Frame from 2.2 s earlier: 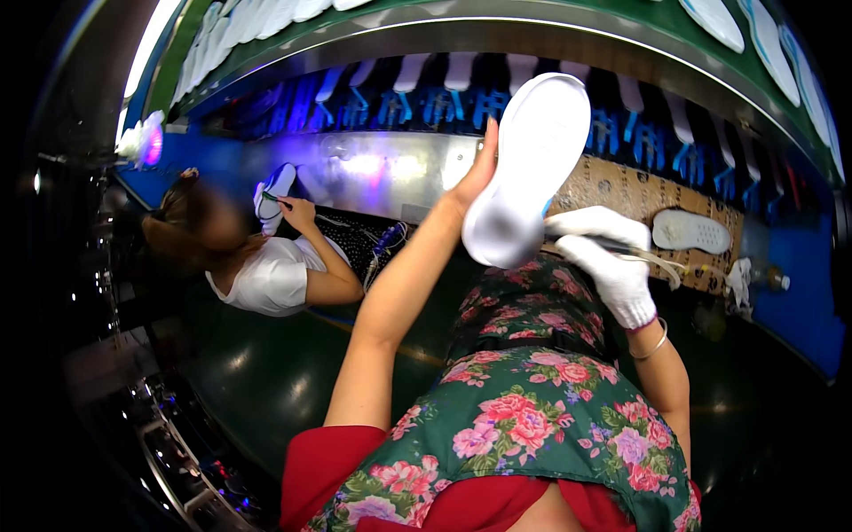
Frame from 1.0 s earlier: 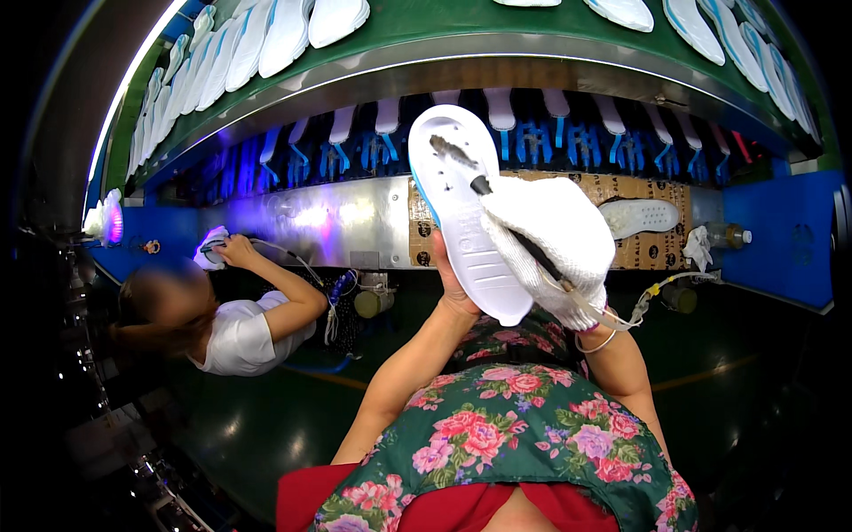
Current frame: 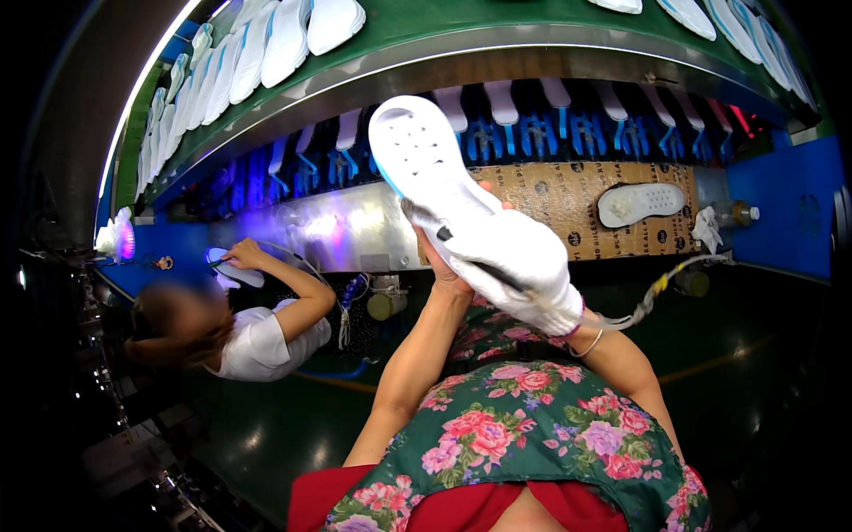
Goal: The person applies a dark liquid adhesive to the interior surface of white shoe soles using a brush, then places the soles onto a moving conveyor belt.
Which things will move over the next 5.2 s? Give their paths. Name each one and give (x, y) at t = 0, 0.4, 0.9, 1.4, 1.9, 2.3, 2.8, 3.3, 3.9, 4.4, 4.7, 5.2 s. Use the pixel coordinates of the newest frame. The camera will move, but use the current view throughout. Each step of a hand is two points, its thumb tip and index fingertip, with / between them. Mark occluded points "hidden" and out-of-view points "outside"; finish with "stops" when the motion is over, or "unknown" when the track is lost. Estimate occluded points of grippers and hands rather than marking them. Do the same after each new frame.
glue brush with feed tube: (477, 261) (462, 259) (473, 271) (492, 281) (488, 287) (482, 288) (512, 252) (498, 282) (589, 251) (592, 249) (593, 250) (559, 248)
white sole with blue stripe: (433, 186) (412, 183) (417, 168) (428, 167) (472, 175) (467, 171) (464, 188) (458, 207) (414, 210) (429, 197) (432, 96) (449, 0)
left hand: (400, 216)/(468, 175) (380, 209)/(454, 168) (372, 192)/(465, 162) (359, 193)/(472, 186) (374, 179)/(482, 170) (382, 179)/(479, 168) (409, 182)/(479, 173) (404, 217)/(473, 199) (379, 218)/(432, 219) (368, 211)/(467, 190) (332, 122)/(465, 71) outside
right hand: (470, 259)/(463, 241) (468, 269)/(460, 250) (469, 281)/(458, 265) (478, 294)/(472, 276) (482, 298)/(474, 284) (473, 301)/(466, 286) (500, 266)/(496, 243) (489, 295)/(483, 279) (611, 253)/(608, 239) (615, 255)/(610, 239) (612, 262)/(616, 247) (575, 255)/(579, 241)

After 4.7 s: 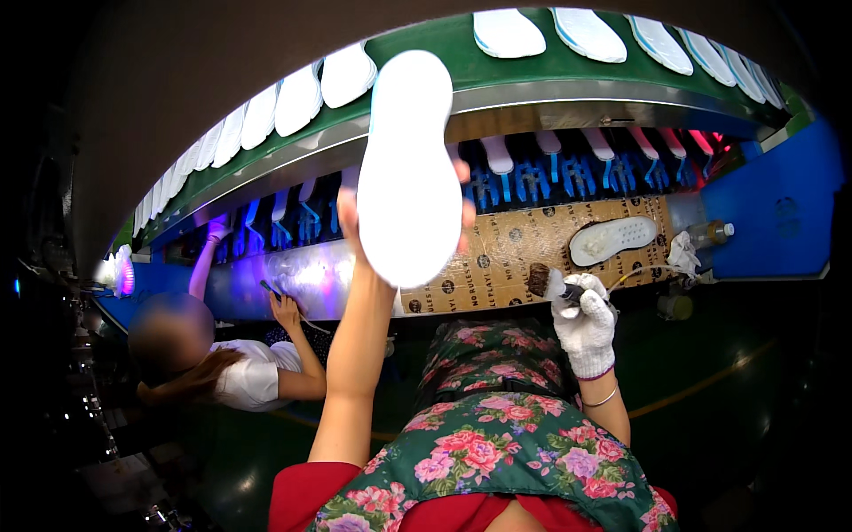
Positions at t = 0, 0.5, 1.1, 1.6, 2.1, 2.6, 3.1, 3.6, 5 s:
glue brush with feed tube: (566, 290) (535, 290) (511, 274) (486, 271) (465, 270) (464, 263) (492, 258) (491, 268) (509, 267)
white sole with blue stripe: (409, 170) (430, 63) (454, 35) stops
white sole with blue stripe: (349, 74) (349, 74) (349, 74) (349, 74) (349, 74) (349, 74) (349, 74) (349, 74) (259, 130)
white sole with blue stripe: (208, 146) (208, 146) (208, 146) (208, 146) (159, 190) (192, 136) (163, 167) (162, 176) (162, 176)
white sole with blue stripe: hidden hidden hidden hidden (196, 160) (203, 140) (162, 181) (151, 190) (151, 190)
left hand: (325, 190)/(439, 139) (390, 45)/(444, 37) (239, 158)/(243, 145) (230, 143)/(212, 125) (239, 145)/(225, 150) (249, 106)/(247, 91) (191, 153)/(186, 149) (206, 142)/(192, 136) (283, 163)/(278, 148)
right hand: (584, 299)/(587, 284) (551, 295)/(554, 282) (525, 274)/(521, 261) (499, 269)/(495, 258) (477, 268)/(474, 259) (471, 258)/(470, 249) (501, 253)/(500, 245) (504, 265)/(500, 257) (523, 261)/(517, 254)

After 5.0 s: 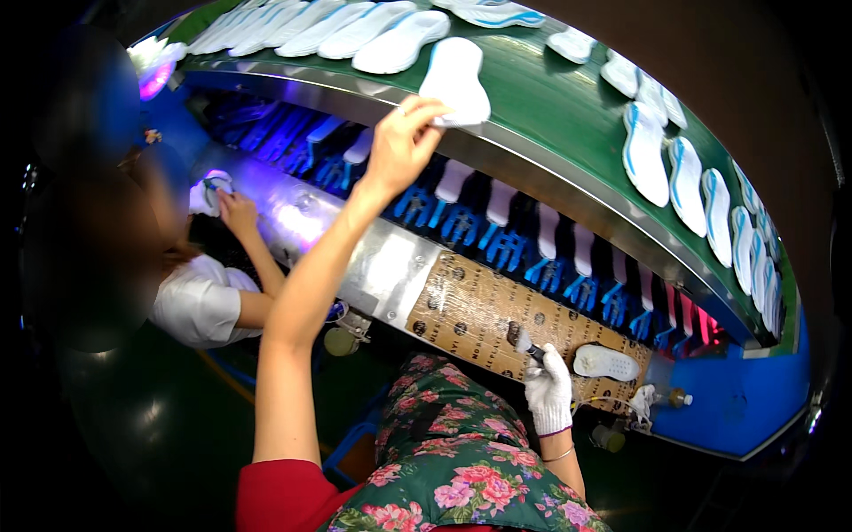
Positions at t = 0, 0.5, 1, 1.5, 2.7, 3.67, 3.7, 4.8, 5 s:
glue brush with feed tube: (535, 351) (577, 345) (542, 361) (569, 345) (522, 359) (492, 374) (486, 374) (475, 380) (486, 373)
white sole with blue stripe: (454, 82) (406, 301) (487, 390) (508, 347) (454, 318) (443, 270) (445, 269) (498, 327) (489, 330)
left hand: (442, 129)/(450, 113) (340, 233)/(364, 212) (457, 343)/(518, 377) (465, 314)/(520, 309) (398, 283)/(457, 272) (380, 248)/(479, 262) (383, 246)/(481, 261) (535, 304)/(496, 315) (529, 313)/(493, 312)
right hand: (551, 354)/(546, 345) (598, 353)/(595, 338) (546, 375)/(550, 358) (558, 352)/(570, 332) (508, 367)/(517, 347) (478, 389)/(478, 376) (478, 383)/(477, 372) (466, 392)/(463, 380) (476, 381)/(472, 370)

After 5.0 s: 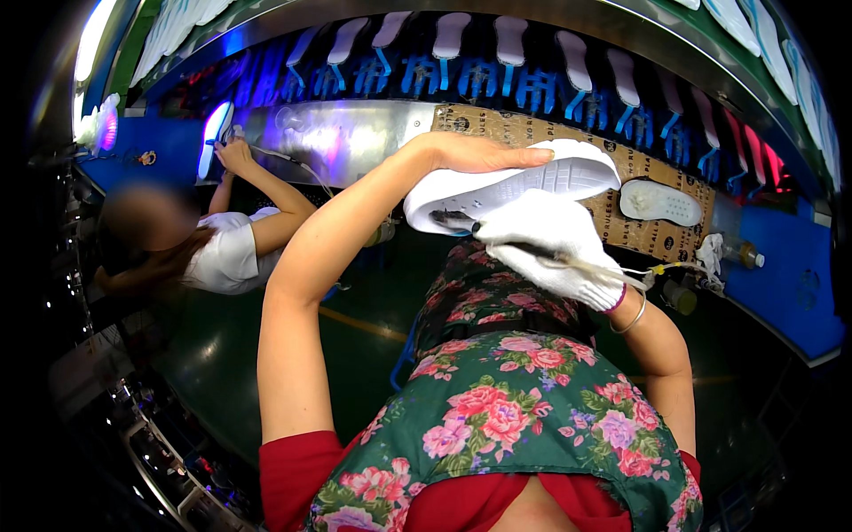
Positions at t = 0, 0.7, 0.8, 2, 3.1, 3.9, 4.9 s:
glue brush with feed tube: (506, 241) (571, 152) (568, 156) (526, 195) (537, 200) (505, 236) (495, 239)
white sole with blue stripe: (511, 186) (512, 164) (517, 165) (508, 161) (487, 128) (475, 111) (542, 134)
left hand: (550, 158)/(523, 164) (510, 142)/(543, 143) (512, 149)/(543, 148) (474, 186)/(528, 166) (421, 150)/(507, 119) (397, 128)/(516, 120) (447, 91)/(543, 114)
right hand: (498, 252)/(487, 239) (576, 161)/(577, 145) (569, 163)/(570, 148) (517, 218)/(517, 181) (529, 214)/(535, 186) (496, 247)/(489, 230) (503, 266)/(484, 247)

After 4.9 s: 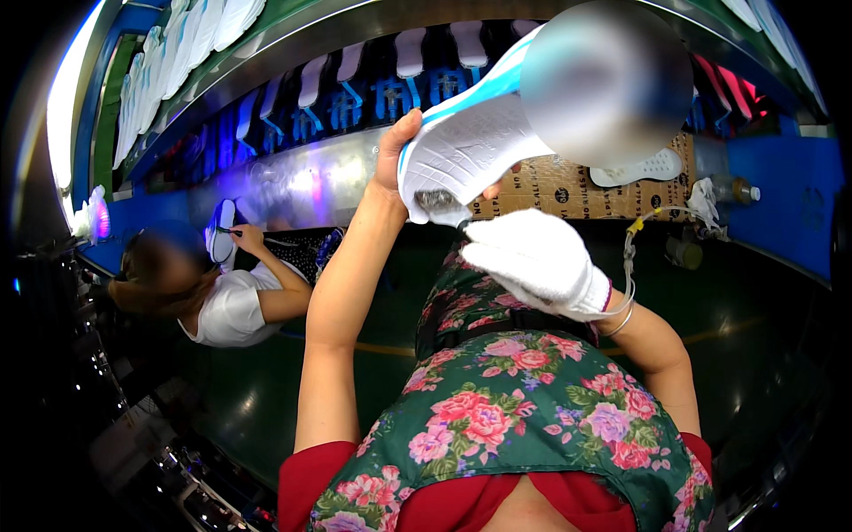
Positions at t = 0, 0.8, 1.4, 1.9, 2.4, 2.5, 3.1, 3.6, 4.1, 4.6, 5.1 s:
glue brush with feed tube: (482, 239) (509, 209) (520, 182) (548, 191) (526, 184) (524, 177) (441, 205) (449, 186) (452, 192) (422, 222) (416, 233)
white sole with blue stripe: (493, 126) (464, 94) (449, 150) outside stops
white sole with blue stripe: (240, 19) (240, 19) (240, 19) (240, 19) (237, 30) (231, 30) (420, 251) (424, 212) (427, 208) (391, 184) (343, 154)
left hand: (401, 109)/(500, 107) (390, 103)/(478, 95) (377, 162)/(453, 140) outside (245, 55)/(233, 47) (230, 69)/(221, 63) (382, 177)/(410, 165) (371, 198)/(461, 172) (376, 198)/(450, 162) (336, 184)/(410, 147) (310, 169)/(397, 140)
right hand: (497, 264)/(471, 250) (492, 238)/(491, 216) (504, 190)/(497, 163) (555, 200)/(553, 184) (534, 186)/(531, 172) (533, 179)/(530, 164) (442, 221)/(435, 193) (449, 202)/(439, 172) (452, 204)/(439, 182) (425, 232)/(405, 221) (423, 241)/(405, 228)

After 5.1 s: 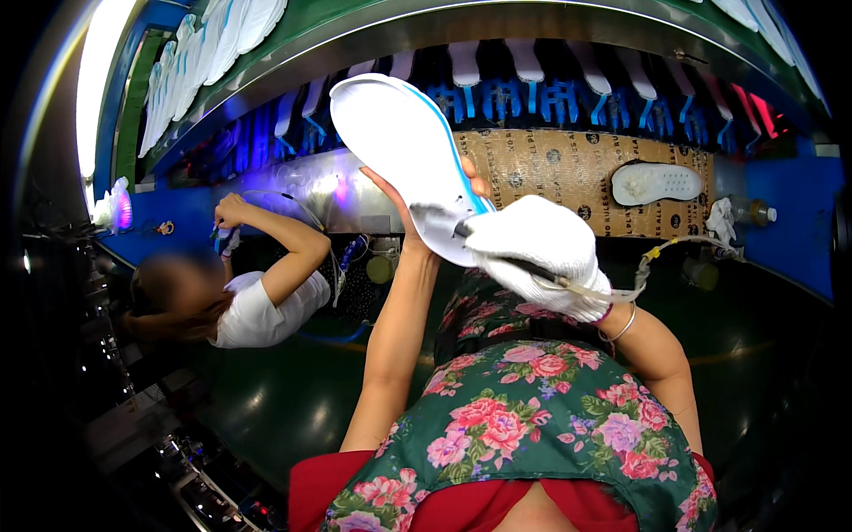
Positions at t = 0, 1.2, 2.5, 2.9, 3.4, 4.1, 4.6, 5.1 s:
glue brush with feed tube: (486, 247) (466, 273) (527, 216) (500, 200) (484, 199) (515, 198) (502, 211) (522, 199)
white sole with blue stripe: (410, 162) (476, 173) (446, 193) (444, 183) (467, 175) (465, 166) (457, 149) (474, 166)
left hand: (363, 173)/(457, 152) (447, 125)/(505, 150) (411, 176)/(474, 155) (403, 201)/(478, 161) (447, 198)/(503, 166) (429, 185)/(490, 153) (405, 182)/(490, 134) (447, 178)/(469, 159)
right hand: (489, 255)/(477, 242) (471, 301)/(451, 290) (525, 229)/(524, 208) (500, 217)/(495, 191) (483, 217)/(478, 180) (504, 221)/(509, 184) (497, 226)/(501, 200) (516, 213)/(521, 186)

